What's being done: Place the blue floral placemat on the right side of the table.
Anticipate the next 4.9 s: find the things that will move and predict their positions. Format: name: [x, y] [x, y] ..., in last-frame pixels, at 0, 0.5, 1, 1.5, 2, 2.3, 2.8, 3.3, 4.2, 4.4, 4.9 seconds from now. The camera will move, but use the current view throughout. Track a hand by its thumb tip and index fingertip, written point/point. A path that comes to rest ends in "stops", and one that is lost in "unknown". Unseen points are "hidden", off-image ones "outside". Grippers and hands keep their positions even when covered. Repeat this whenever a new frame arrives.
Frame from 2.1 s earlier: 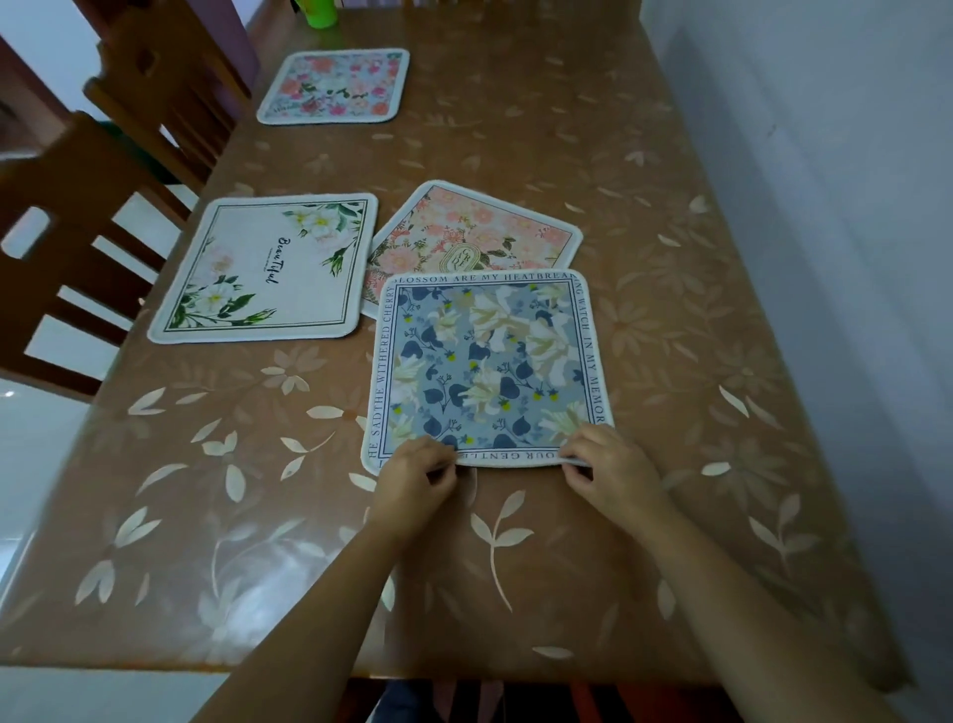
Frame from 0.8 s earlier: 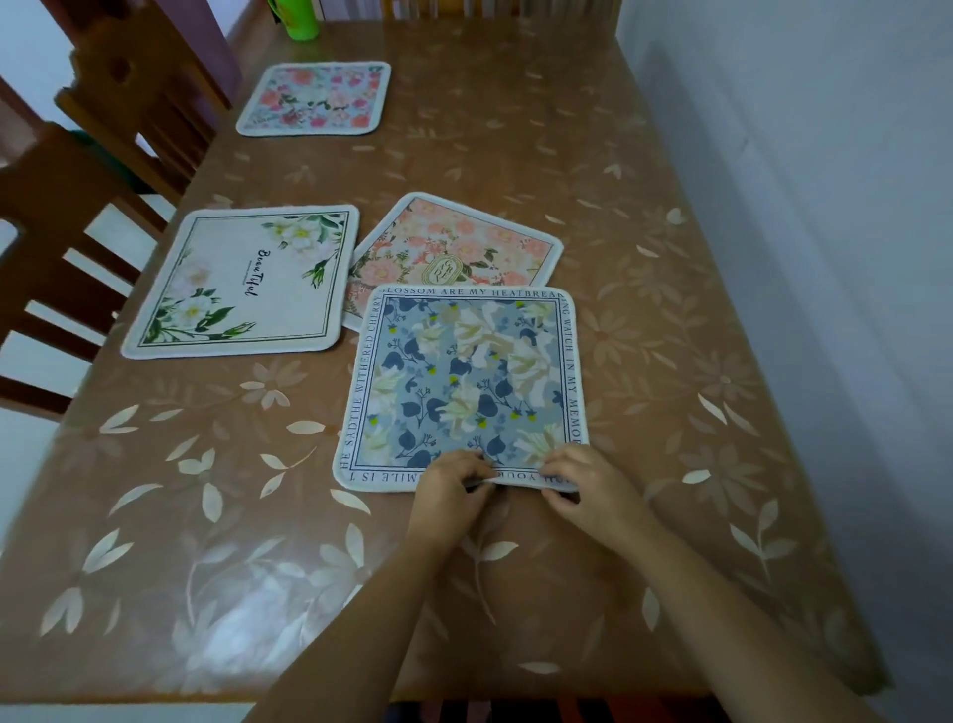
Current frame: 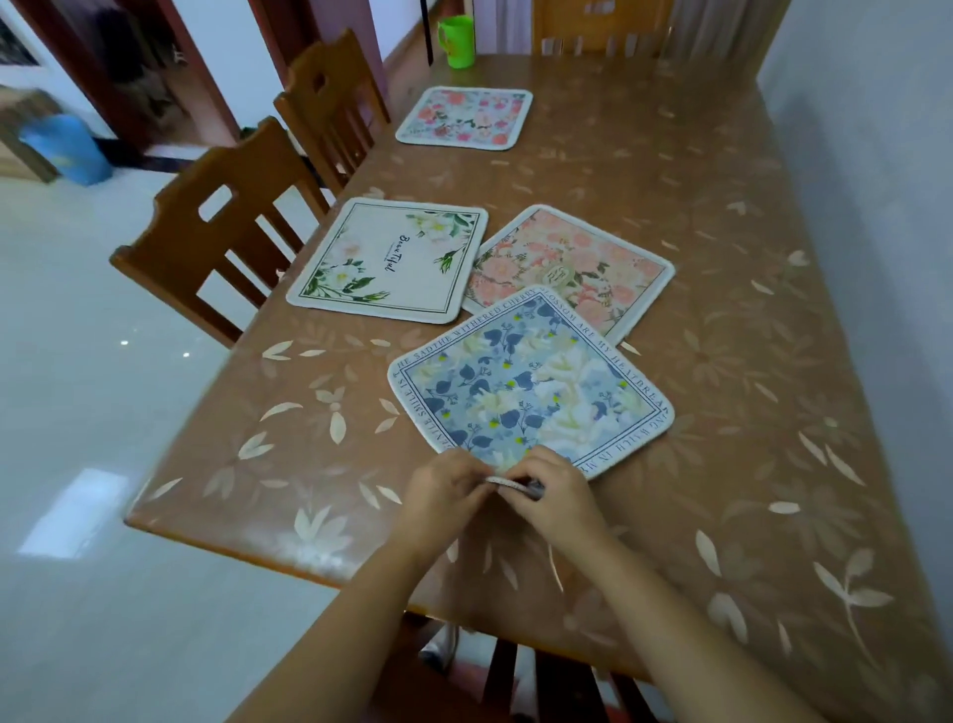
blue floral placemat with lettered border: [529, 382] [520, 389] [514, 394] [560, 410] [609, 457] [609, 459] [612, 473] stops
left hand: [492, 480]/[491, 475] [493, 498]/[483, 481] [475, 495]/[470, 491] [493, 512]/[497, 500] [521, 552]/[527, 544] [532, 554]/[532, 548] [524, 563]/[527, 561] [521, 571]/[525, 569] [557, 571]/[569, 514] [577, 550]/[581, 496] [587, 434]/[591, 395]
right hand: [498, 486]/[503, 484] [531, 479]/[541, 478] [552, 480]/[554, 471] [614, 499]/[621, 504] [650, 577]/[651, 571] [665, 582]/[663, 576] [658, 604]/[658, 602] [674, 617]/[655, 605] [618, 586]/[617, 529] [595, 565]/[604, 513] [589, 443]/[601, 393]

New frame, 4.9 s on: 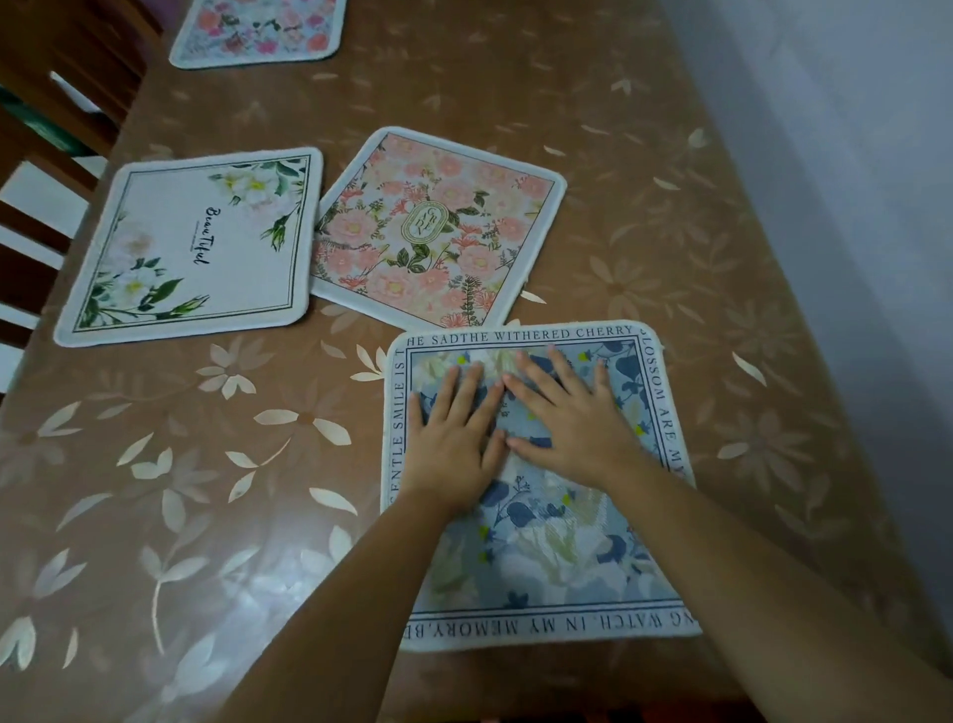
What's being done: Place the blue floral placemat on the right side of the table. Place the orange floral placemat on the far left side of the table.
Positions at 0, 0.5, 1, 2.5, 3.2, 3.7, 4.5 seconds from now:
peach-orange floral placemat: [427, 224] [427, 224] [427, 224] [427, 224] [427, 224] [425, 224] [435, 202]
left hand: [502, 425]/[496, 373] [479, 384]/[448, 336] [479, 481]/[443, 422] [297, 383]/[310, 348] [352, 314]/[360, 284] [353, 298]/[361, 290] [381, 261]/[394, 255]
right hand: [506, 436]/[508, 368] [530, 385]/[545, 329] [586, 502]/[600, 433] [356, 398]/[380, 360] [377, 322]/[396, 301] [374, 295]/[387, 297] [401, 274]/[405, 264]

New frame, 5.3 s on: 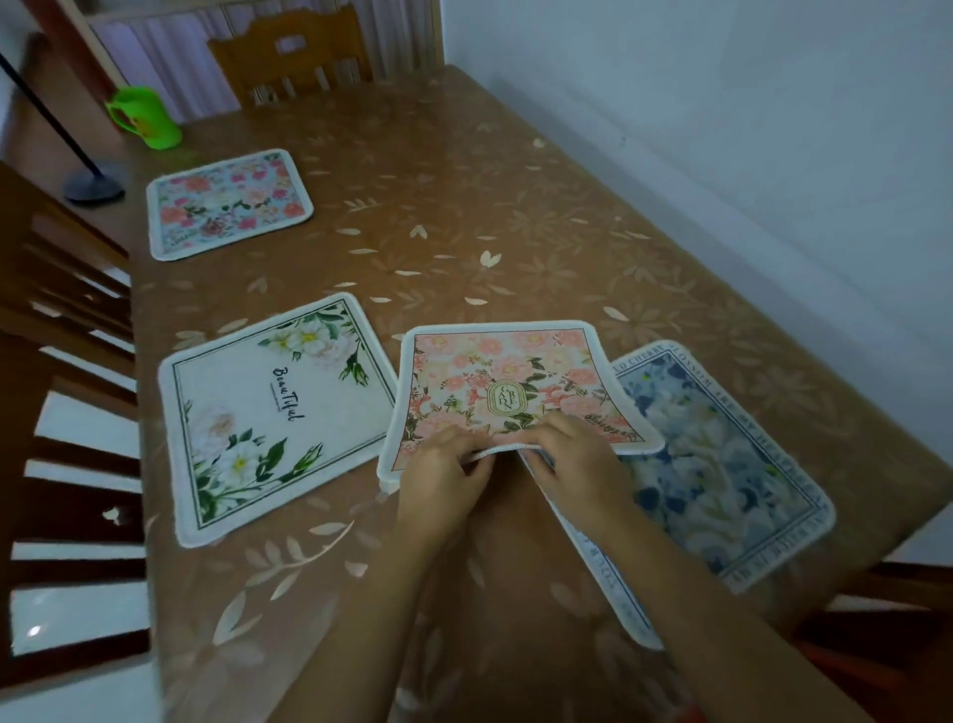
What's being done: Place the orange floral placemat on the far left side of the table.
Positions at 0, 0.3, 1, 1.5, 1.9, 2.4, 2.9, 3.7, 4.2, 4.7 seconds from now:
peach-orange floral placemat: [508, 395] [492, 487] outside outside outside outside outside outside outside outside
left hand: [491, 452]/[499, 436] [484, 572]/[483, 553] outside outside outside outside outside outside outside outside
right hand: [525, 443]/[522, 436] [520, 554]/[518, 544] outside outside outside outside outside outside outside outside

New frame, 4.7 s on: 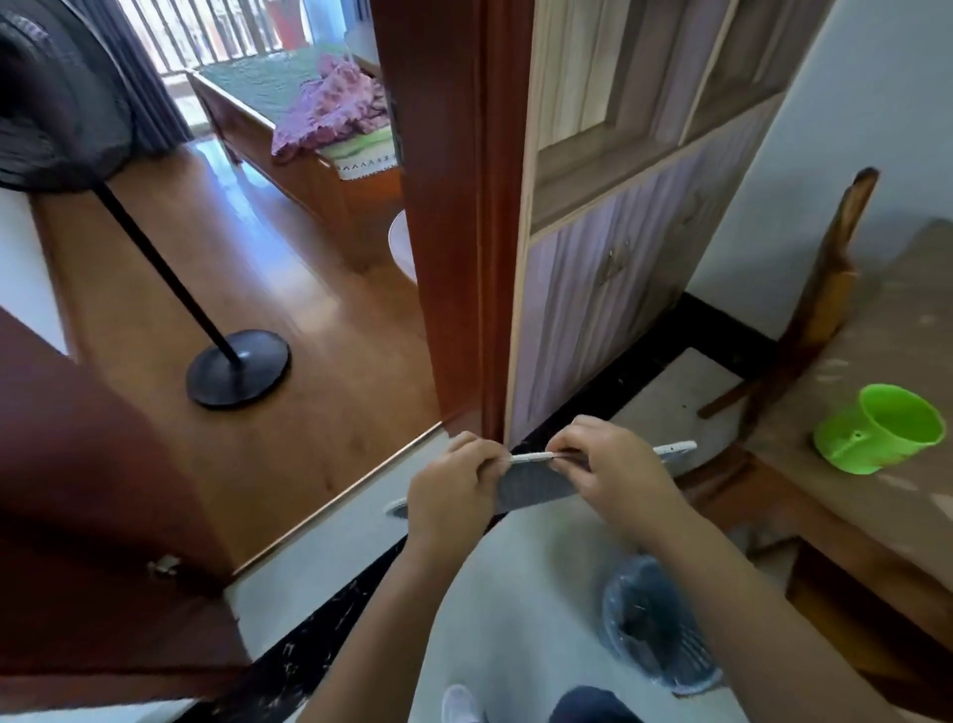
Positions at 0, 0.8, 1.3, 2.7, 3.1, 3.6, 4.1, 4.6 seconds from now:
peach-orange floral placemat: [533, 480] [660, 291] [737, 220] [937, 208] outside outside outside outside
left hand: [500, 458]/[508, 462] [654, 248]/[659, 249] [752, 171]/[755, 173] outside outside outside outside [941, 284]/[950, 282]
right hand: [551, 458]/[549, 455] [696, 262]/[692, 259] [784, 186]/[783, 182] outside outside outside [949, 307]/outside [922, 322]/[931, 326]

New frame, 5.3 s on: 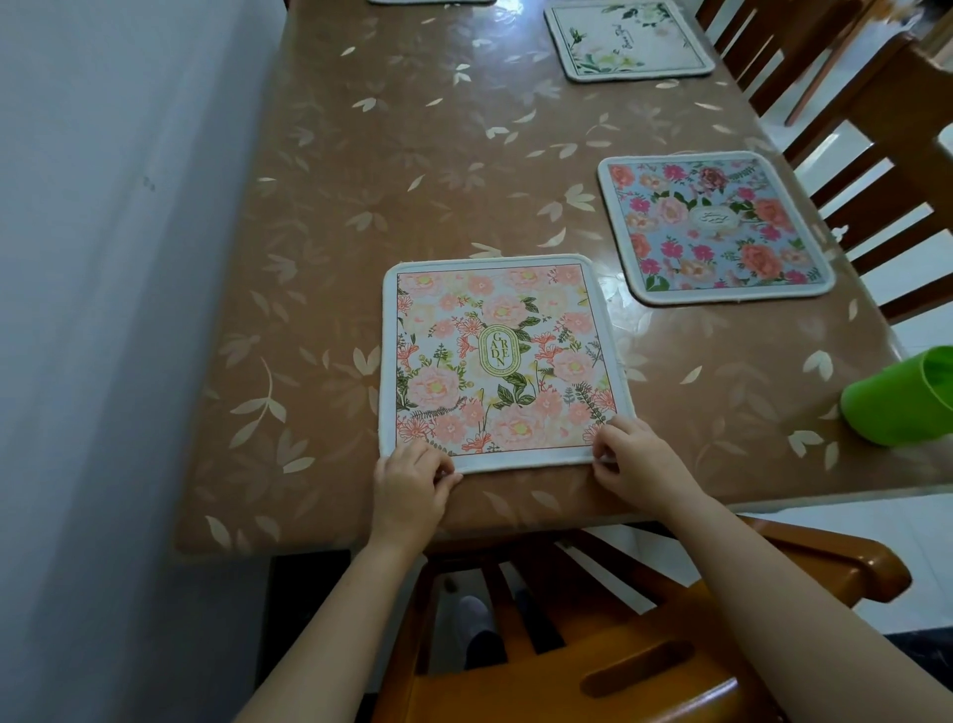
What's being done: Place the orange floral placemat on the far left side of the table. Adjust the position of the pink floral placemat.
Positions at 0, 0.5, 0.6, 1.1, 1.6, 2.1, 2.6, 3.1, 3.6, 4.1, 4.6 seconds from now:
left hand: [455, 477]/[446, 475] [458, 480]/[447, 478] [458, 480]/[447, 478] [458, 478]/[448, 477] [458, 489]/[444, 490] [502, 445]/[490, 389] [506, 342]/[493, 300] [488, 303]/[467, 267] [495, 391]/[474, 344] [498, 481]/[486, 444] [634, 473]/[614, 425]
right hand: [602, 459]/[604, 456] [601, 464]/[604, 458] [602, 464]/[603, 459] [603, 462]/[604, 458] [599, 465]/[603, 458] [547, 438]/[558, 384] [513, 347]/[517, 294] [518, 297]/[535, 261] [526, 390]/[547, 340] [539, 444]/[552, 392] [656, 471]/[679, 412]

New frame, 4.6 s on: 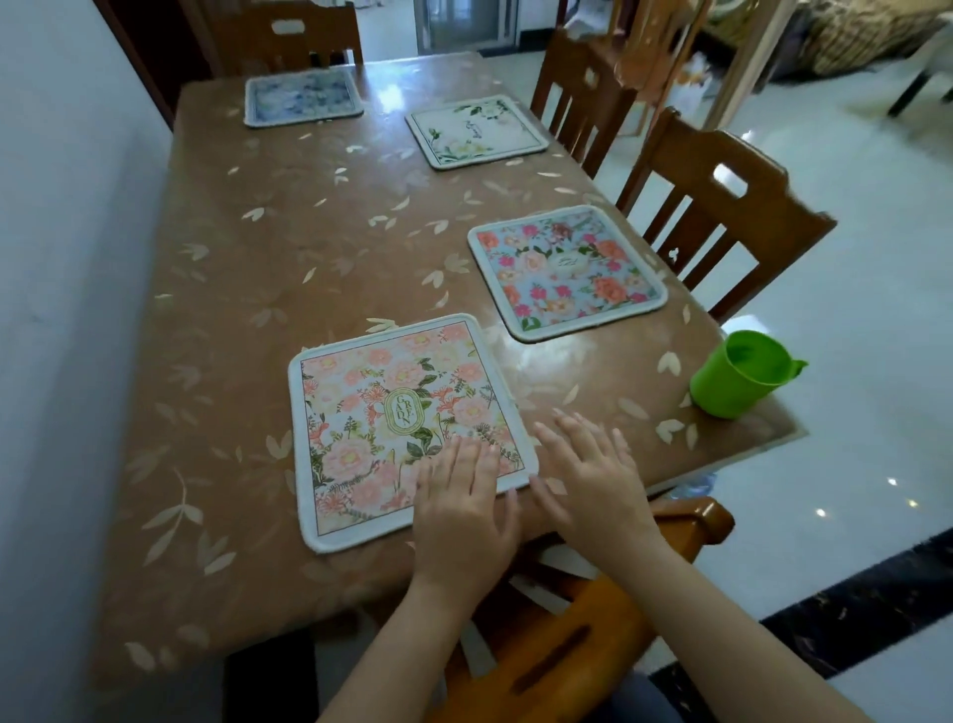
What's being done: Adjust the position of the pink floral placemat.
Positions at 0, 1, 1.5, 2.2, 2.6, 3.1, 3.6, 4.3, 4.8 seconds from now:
left hand: [509, 487]/[492, 450] outside/[949, 333] outside outside [928, 118]/[910, 106] [822, 86]/[793, 87] [680, 125]/[664, 118] [635, 231]/[618, 233] [632, 254]/[629, 252]
right hand: [533, 481]/[540, 428] outside outside outside [946, 125]/[946, 102] [827, 95]/[816, 77] [698, 101]/[680, 87] [624, 190]/[602, 189] [617, 221]/[604, 220]

